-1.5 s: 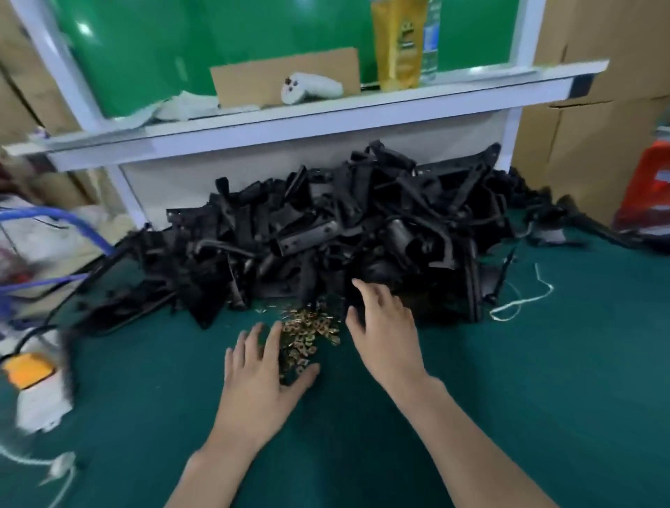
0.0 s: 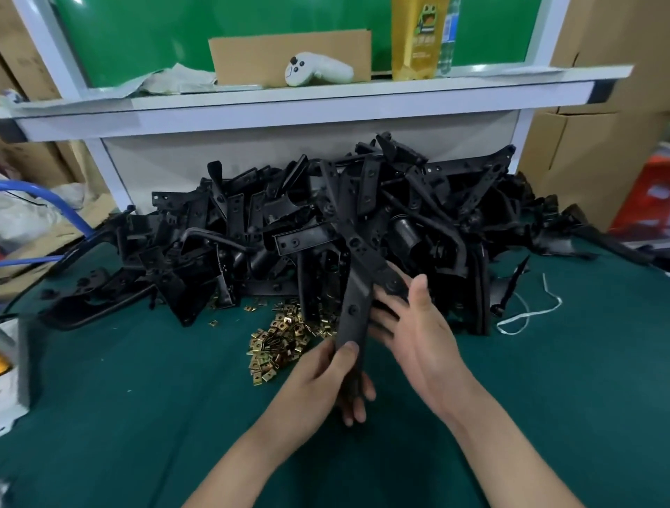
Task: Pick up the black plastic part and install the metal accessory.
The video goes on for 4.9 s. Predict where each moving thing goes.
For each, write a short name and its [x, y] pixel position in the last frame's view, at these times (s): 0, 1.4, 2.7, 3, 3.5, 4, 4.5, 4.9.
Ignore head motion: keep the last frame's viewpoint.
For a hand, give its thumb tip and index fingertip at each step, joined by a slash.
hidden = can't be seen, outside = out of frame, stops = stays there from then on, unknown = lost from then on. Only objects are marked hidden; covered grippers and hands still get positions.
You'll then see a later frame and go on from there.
black plastic bracket: [356, 309] [360, 340] stops
brass clip nut: hidden hidden [334, 328] [338, 328] [339, 334] [347, 339] stops
left hand: [353, 342]/[361, 353] [296, 332]/[289, 335] [326, 329]/[338, 311] [328, 330]/[341, 315] [330, 329]/[347, 327] [343, 336]/[354, 321] stops
right hand: [412, 279]/[374, 263] [344, 343]/[351, 366] [367, 346]/[388, 373] [367, 344]/[388, 373] [367, 346]/[386, 373] [362, 352]/[383, 376] [360, 353]/[378, 377] [357, 353]/[362, 371]

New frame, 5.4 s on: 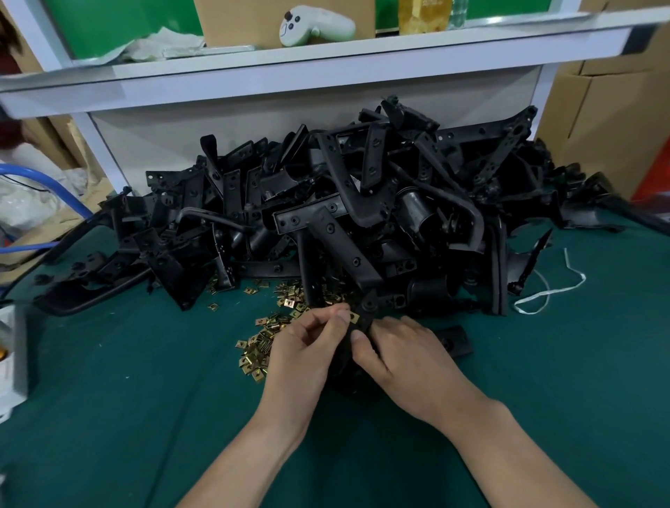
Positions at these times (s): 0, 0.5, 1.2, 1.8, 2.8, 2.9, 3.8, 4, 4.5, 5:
brass clip nut: [353, 317] [347, 313] [355, 306] [361, 303] stops
brass clip nut: hidden hidden hidden hidden [325, 317] [326, 318] [309, 313] [308, 313] [325, 316] [329, 321]
left hand: [344, 313]/[352, 307] [366, 327]/[354, 306] [301, 319]/[282, 296] [281, 337]/[277, 337] [316, 319]/[323, 309] [317, 318]/[323, 308] [302, 310]/[320, 309] [302, 309]/[317, 309] [313, 316]/[326, 308] [317, 318]/[328, 308]
right hand: [352, 331]/[357, 347] [352, 342]/[357, 340] [336, 345]/[353, 327] [336, 350]/[366, 334] [339, 350]/[365, 329] [337, 352]/[362, 330] [336, 354]/[361, 330] [334, 353]/[361, 330] [336, 352]/[357, 326] [335, 352]/[356, 325]

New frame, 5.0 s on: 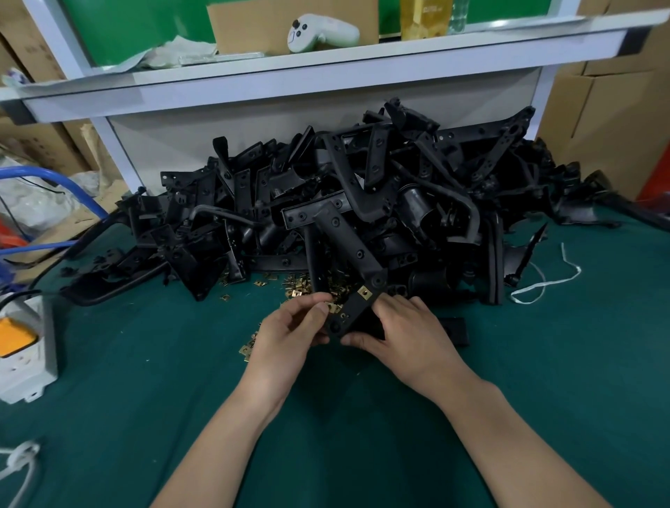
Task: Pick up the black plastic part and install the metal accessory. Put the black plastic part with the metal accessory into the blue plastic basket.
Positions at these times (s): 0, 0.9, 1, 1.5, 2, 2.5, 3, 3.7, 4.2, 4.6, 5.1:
black plastic bracket: [364, 314] [366, 313] [366, 314] [365, 314] [366, 313] [369, 311] outside hidden hidden hidden hidden
brass clip nut: [364, 292] [366, 291] [365, 291] [365, 292] [366, 290] [369, 289] outside hidden hidden hidden hidden
brass clip nut: [334, 308] [338, 308] [338, 308] [342, 313] [343, 311] [347, 312] outside hidden hidden hidden hidden
left hand: [323, 305]/[333, 296] [351, 323]/[343, 294] [351, 323]/[343, 294] [349, 323]/[344, 297] [351, 325]/[339, 306] [350, 323]/[340, 302] outside outside [451, 305]/[455, 266] [321, 335]/[286, 292] [312, 311]/[304, 303]
right hand: [340, 336]/[360, 314] [348, 332]/[365, 316] [348, 331]/[367, 316] [347, 330]/[364, 312] [348, 329]/[366, 314] [352, 324]/[367, 308] outside unknown

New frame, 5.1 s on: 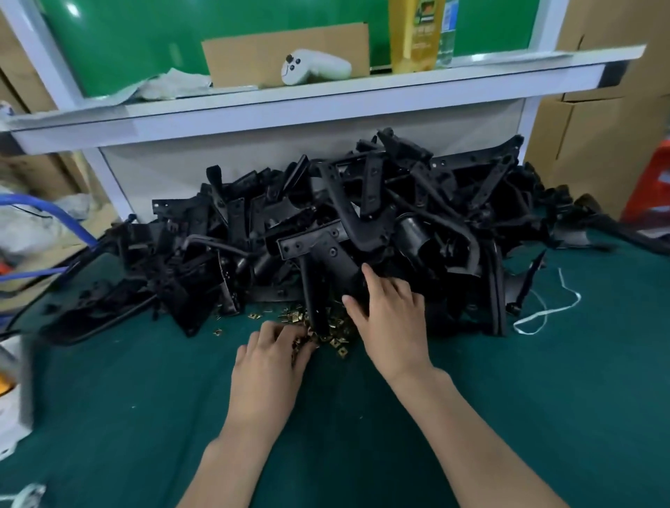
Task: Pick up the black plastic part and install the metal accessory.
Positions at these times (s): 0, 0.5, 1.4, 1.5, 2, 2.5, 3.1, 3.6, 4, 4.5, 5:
black plastic bracket: [344, 268] [376, 276] [407, 316] [408, 317] [408, 318] [367, 337] [373, 333] [398, 324] [416, 321] stops
brass clip nut: hidden hidden hidden hidden [293, 319] [336, 336] [338, 337] [312, 336] [356, 348] stops
left hand: [310, 346]/[302, 338] [304, 341]/[296, 326] [291, 330]/[300, 319] [290, 326]/[298, 313] [290, 325]/[291, 307] [331, 341]/[335, 321] [330, 340]/[337, 321] [301, 325]/[310, 316] [350, 354]/[357, 339] [349, 354]/[360, 341] [348, 351]/[356, 335]
right hand: [347, 295]/[368, 262] [357, 284]/[364, 270] [383, 312]/[387, 301] [385, 312]/[387, 301] [385, 309]/[388, 300] [335, 338]/[339, 334] [340, 330]/[345, 319] [370, 314]/[377, 307] [398, 300]/[398, 309] stops

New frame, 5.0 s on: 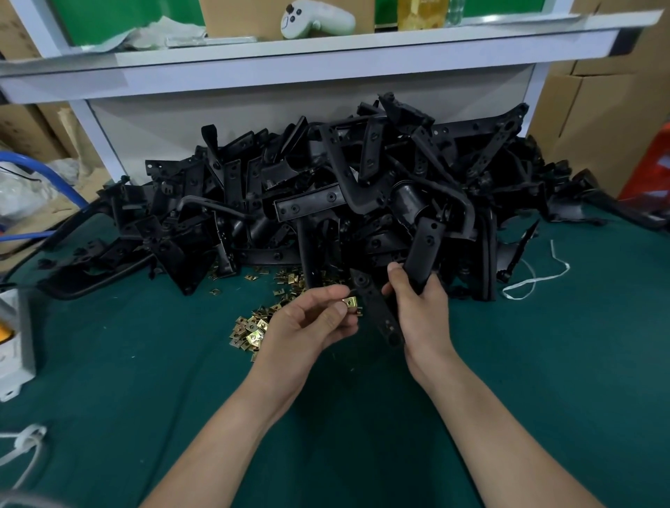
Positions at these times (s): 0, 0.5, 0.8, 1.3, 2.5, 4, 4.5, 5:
black plastic bracket: [409, 282] [409, 281] [407, 280] [405, 282] [387, 278] [413, 279] [410, 280] [407, 279]
brass clip nut: [351, 303] [350, 300] [356, 305] [356, 309] [341, 312] [370, 292] [366, 296] [361, 300]
left hand: [342, 307]/[350, 292] [347, 307]/[359, 307] [353, 309]/[365, 312] [349, 312]/[361, 318] [364, 309]/[354, 349] [285, 298]/[286, 290] [295, 293]/[297, 288] [296, 284]/[306, 269]
right hand: [393, 262]/[394, 273] [392, 261]/[393, 273] [390, 262]/[392, 275] [386, 266]/[390, 274] [370, 266]/[388, 256] [395, 262]/[396, 270] [392, 263]/[394, 272] [388, 263]/[390, 272]

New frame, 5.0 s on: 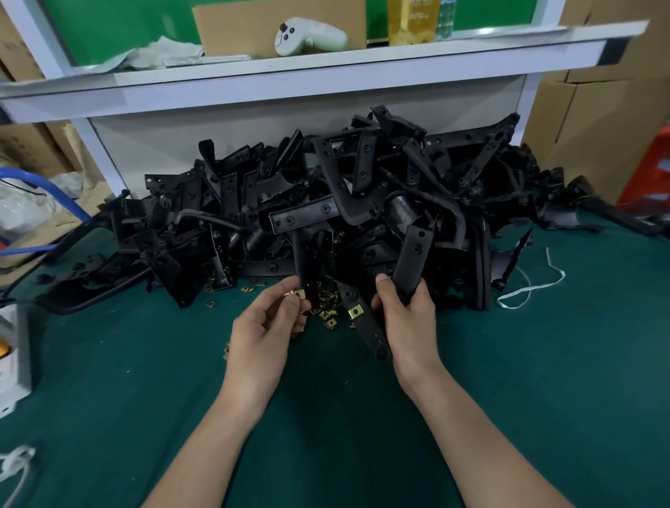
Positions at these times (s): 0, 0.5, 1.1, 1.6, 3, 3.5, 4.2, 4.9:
black plastic bracket: [401, 290] [401, 290] [402, 289] [403, 289] [407, 290] [402, 292] [401, 293] [653, 328]
brass clip nut: [355, 311] [355, 312] [355, 311] [358, 309] [360, 305] [358, 308] [354, 312] [568, 288]
brass clip nut: [296, 294] [304, 290] [306, 292] [311, 298] [366, 341] [371, 343] [370, 344] [605, 349]
left hand: [290, 297]/[299, 281] [299, 300]/[304, 280] [293, 293]/[312, 295] [300, 300]/[315, 294] [363, 350]/[365, 337] [365, 349]/[375, 342] [364, 346]/[372, 359] [587, 341]/[614, 374]
right hand: [381, 275]/[384, 283] [382, 274]/[384, 284] [382, 273]/[383, 281] [383, 274]/[385, 281] [390, 273]/[391, 278] [380, 276]/[383, 284] [383, 276]/[386, 279] [624, 328]/[603, 328]

